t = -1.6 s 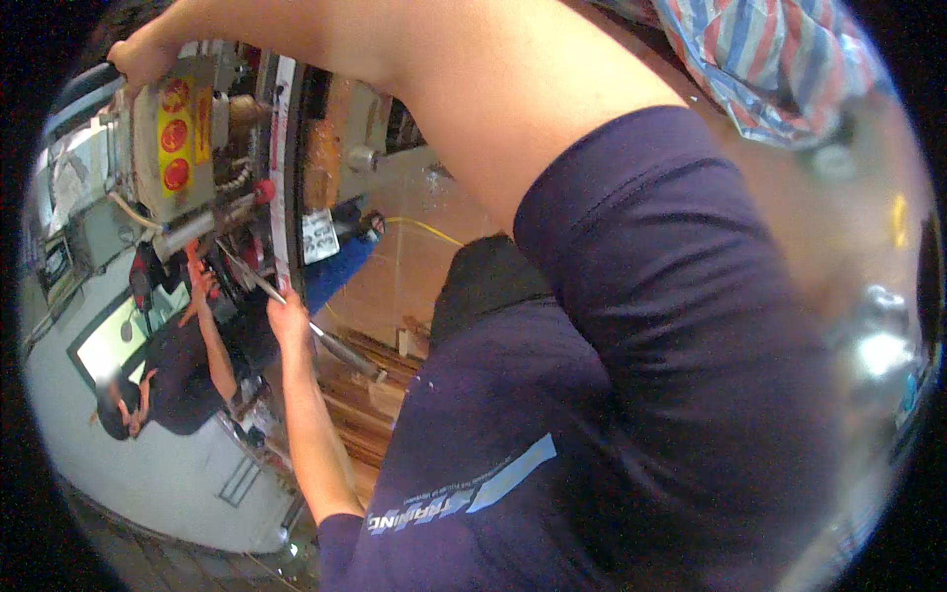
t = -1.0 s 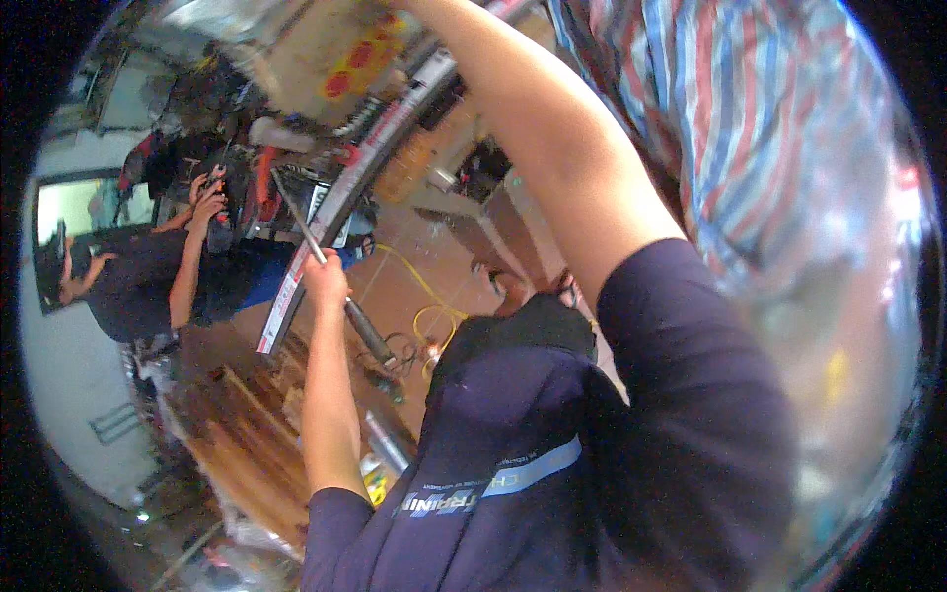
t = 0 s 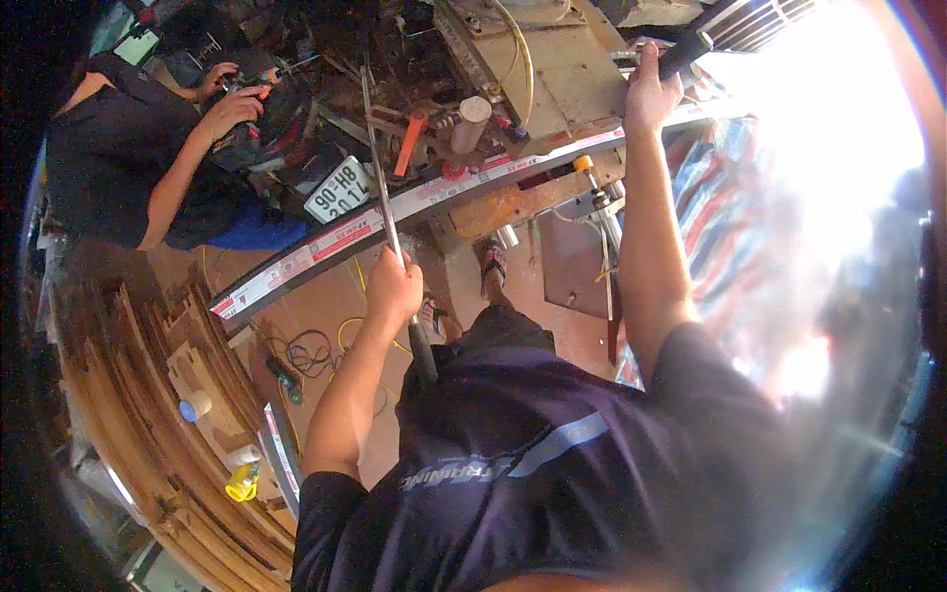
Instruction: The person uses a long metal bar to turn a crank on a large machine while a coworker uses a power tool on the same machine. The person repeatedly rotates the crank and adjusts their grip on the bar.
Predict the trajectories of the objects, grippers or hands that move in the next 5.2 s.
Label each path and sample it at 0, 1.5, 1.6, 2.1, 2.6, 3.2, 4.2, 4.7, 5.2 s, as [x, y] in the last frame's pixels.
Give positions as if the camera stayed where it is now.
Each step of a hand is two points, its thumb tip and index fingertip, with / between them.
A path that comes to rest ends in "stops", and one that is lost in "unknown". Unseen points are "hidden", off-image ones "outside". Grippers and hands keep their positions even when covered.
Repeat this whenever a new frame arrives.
long metal lever bar with black grip: [392, 234] hidden [388, 214] [388, 214] [388, 214] [388, 214] [388, 214] [388, 214] [336, 252]
beige machine head with motor and black handle: [547, 67] [517, 70] [520, 65] [537, 76] [539, 81] [524, 71] [530, 67] [515, 66] [496, 72]
left hand: [408, 265]/[401, 258] [485, 119]/[447, 85] [495, 106]/[458, 79] [490, 104]/[472, 99] [480, 102]/[474, 107] [463, 99]/[461, 102] [464, 99]/[462, 93] [460, 105]/[439, 94] [395, 316]/[363, 318]
right hand: [648, 46]/[641, 51] [616, 61]/[617, 68] [617, 62]/[618, 68] [635, 61]/[634, 68] [642, 67]/[642, 75] [630, 62]/[628, 65] [633, 60]/[627, 65] [624, 59]/[623, 64] [655, 77]/[616, 68]

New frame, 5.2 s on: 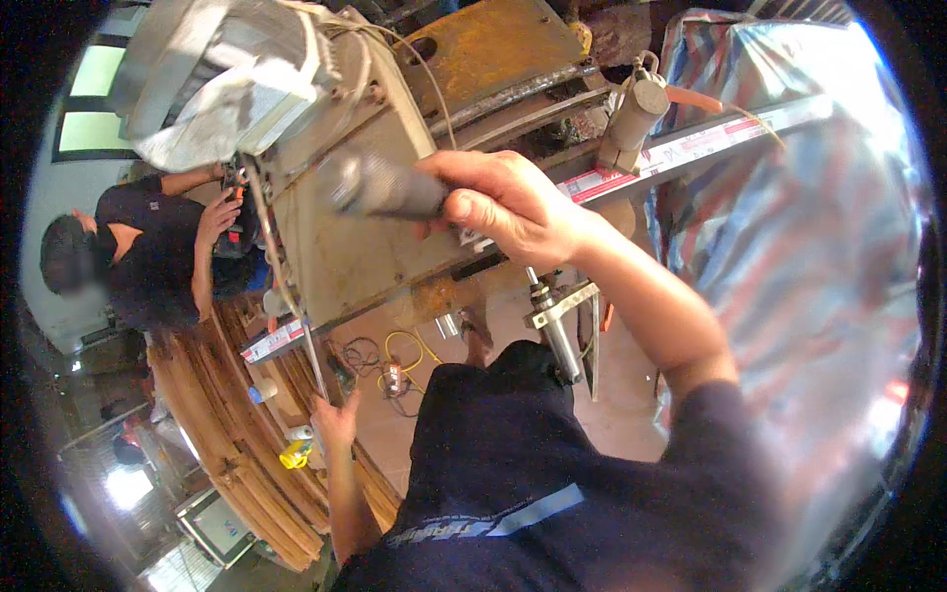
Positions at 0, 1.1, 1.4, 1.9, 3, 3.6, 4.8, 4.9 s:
long metal lever bar with black grip: [303, 333] hidden hidden [322, 354] [341, 324] stops
beige machine head with motor and black handle: [337, 200] [346, 182] [346, 182] [346, 182] [371, 147] [365, 161] [373, 169] [370, 172]
left hand: [345, 388]/[322, 387] [333, 422]/[324, 431] [335, 405]/[324, 413] [360, 394]/[343, 400] [369, 391]/[371, 386] [366, 394]/[368, 394] stops
right hand: [441, 209]/[413, 187] [526, 373]/[535, 364] [515, 367]/[526, 358] [528, 352]/[535, 351] [457, 102]/[482, 110] [437, 106]/[472, 134] [468, 86]/[485, 106] [465, 87]/[481, 111]

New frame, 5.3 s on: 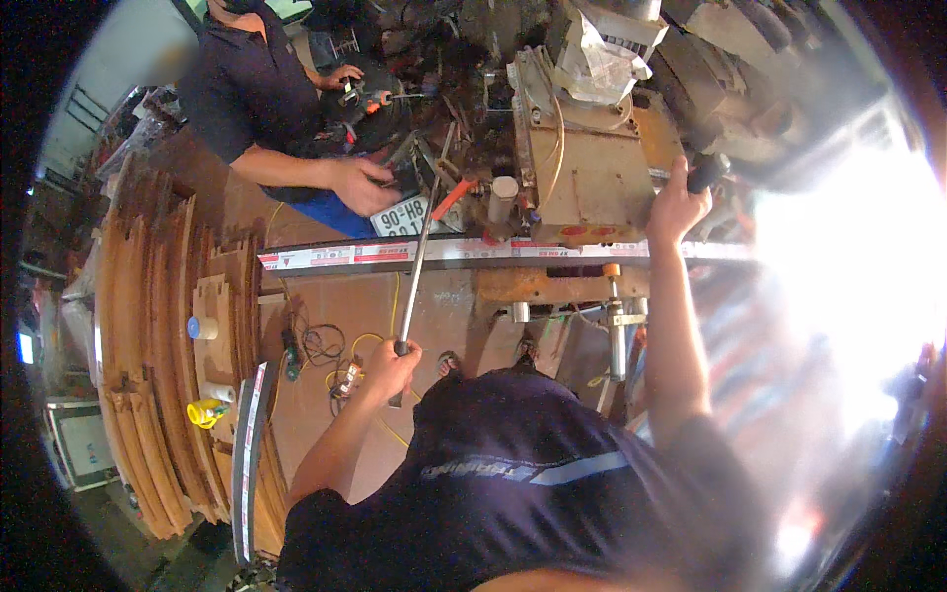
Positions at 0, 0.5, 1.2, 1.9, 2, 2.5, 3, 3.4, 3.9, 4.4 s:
long metal lever bar with black grip: [416, 272] [417, 275] [418, 273] [407, 267] [403, 260] [364, 218] [361, 192] [345, 170] [340, 151] [346, 192]
beige machine head with motor and black handle: [589, 160] [593, 160] [604, 156] [598, 160] [601, 155] [608, 145] [609, 143] [613, 143] [613, 139] [615, 148]
left hand: [419, 350]/[415, 355] [421, 351]/[419, 354] [400, 416]/[416, 376] [401, 375]/[387, 363] [401, 368]/[383, 356] [374, 281]/[350, 251] [332, 271]/[345, 197] [355, 183]/[341, 161] [348, 135]/[346, 151] [347, 191]/[340, 203]
right hand: [680, 156]/[675, 170] [680, 156]/[681, 157] [678, 149]/[680, 155] [681, 146]/[678, 157] [683, 143]/[680, 156] [697, 125]/[691, 141] [700, 123]/[696, 145] [703, 123]/[697, 134] [703, 123]/[696, 137] [710, 128]/[704, 148]

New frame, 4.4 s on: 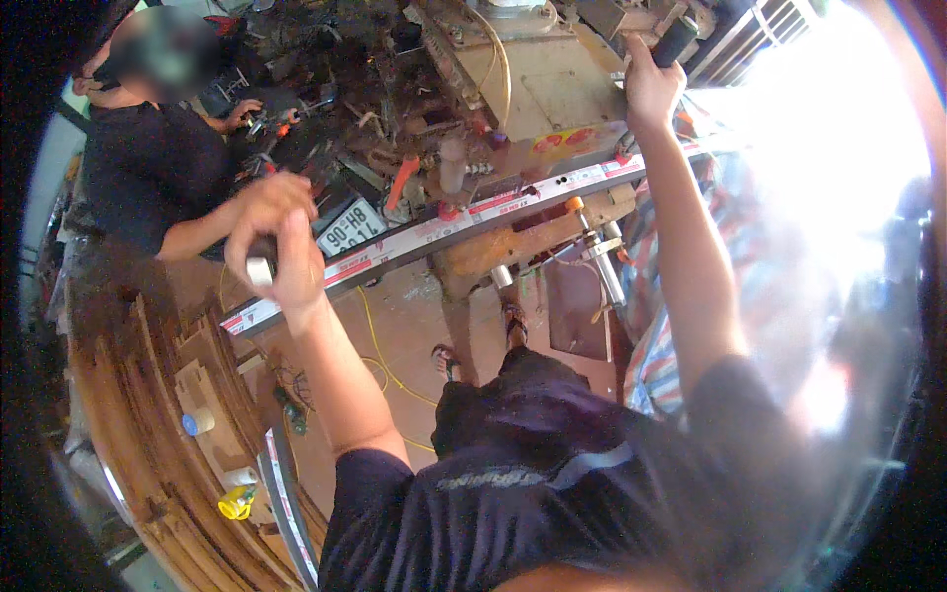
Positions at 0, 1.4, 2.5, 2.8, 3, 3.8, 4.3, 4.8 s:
long metal lever bar with black grip: [293, 207] [357, 251] [366, 262] [362, 258] [368, 263] [363, 261] [362, 262] [363, 254]
beige machine head with motor and black handle: [547, 81] [561, 101] [579, 100] [566, 100] [577, 102] [574, 95] [578, 70] [571, 57]
left hand: [294, 205]/[290, 223] [412, 391]/[390, 381] [422, 419]/[402, 392] [421, 415]/[397, 387] [428, 431]/[405, 397] [422, 424]/[400, 391] [414, 413]/[400, 387] [420, 410]/[401, 391]
right hand: [633, 38]/[632, 58] [647, 55]/[649, 67] [658, 52]/[656, 45] [656, 44]/[653, 64] [656, 49]/[655, 51] [652, 45]/[653, 63] [659, 55]/[658, 41] [652, 65]/[660, 51]

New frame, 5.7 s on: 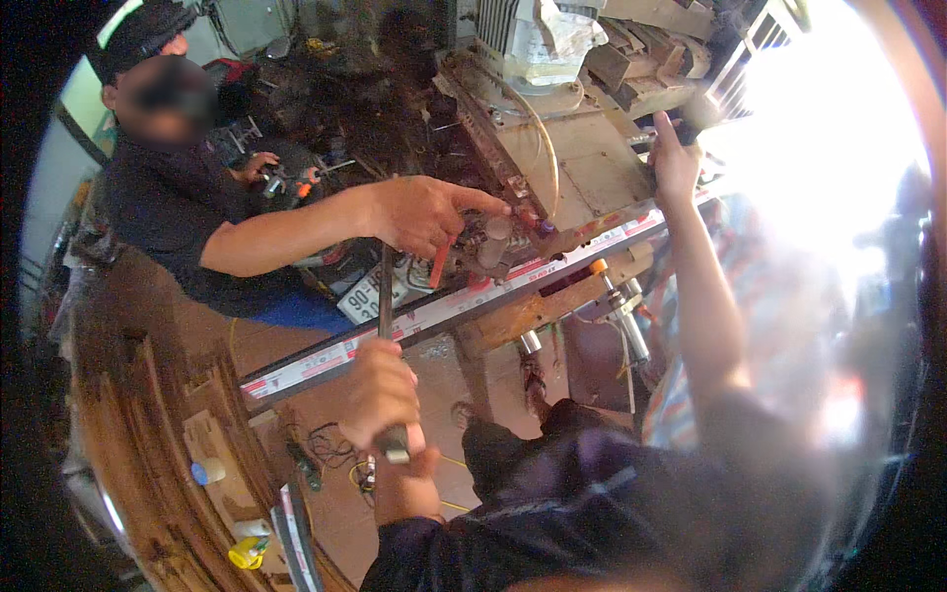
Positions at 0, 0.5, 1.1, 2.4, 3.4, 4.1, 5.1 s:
long metal lever bar with black grip: [386, 318] [324, 260] [313, 237] stops
left hand: [443, 439]/[419, 415] [334, 283]/[330, 276] [505, 277]/[482, 247] [489, 238]/[469, 219] [482, 234]/[469, 213] [642, 389]/[644, 366] [562, 355]/[554, 346]
right hand: [658, 113]/[660, 138] [655, 107]/[648, 121] [653, 106]/[652, 129] [657, 308]/[657, 308] [634, 306]/[633, 308] [666, 132]/[675, 119] [651, 112]/[649, 133]

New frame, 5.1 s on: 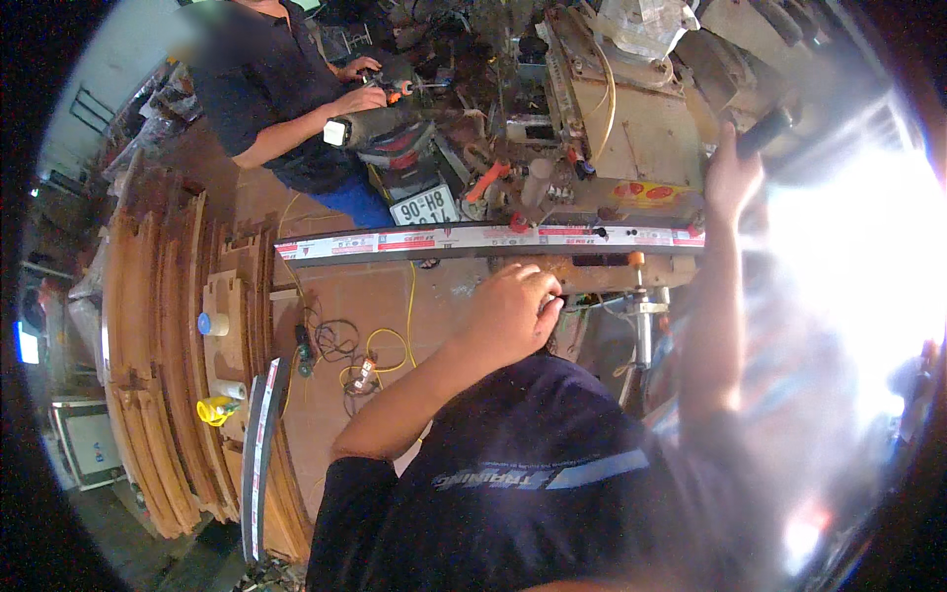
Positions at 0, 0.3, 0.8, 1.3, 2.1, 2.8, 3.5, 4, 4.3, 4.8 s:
left hand: [560, 306]/[556, 295] [546, 309]/[539, 301] [521, 293]/[513, 283] [525, 218]/[510, 184] [552, 188]/[552, 164] [548, 198]/[540, 148] [595, 173]/[559, 100] [584, 165]/[540, 99] [577, 157]/[530, 100] [595, 169]/[545, 105]
right hand: [726, 122]/[720, 143] [728, 124]/[722, 140] [729, 128]/[722, 143] [725, 126]/[718, 137] [721, 124]/[721, 139] [720, 122]/[719, 133] [720, 287]/[713, 288] [616, 338]/[614, 338] [588, 352]/[586, 350] [731, 297]/[750, 294]

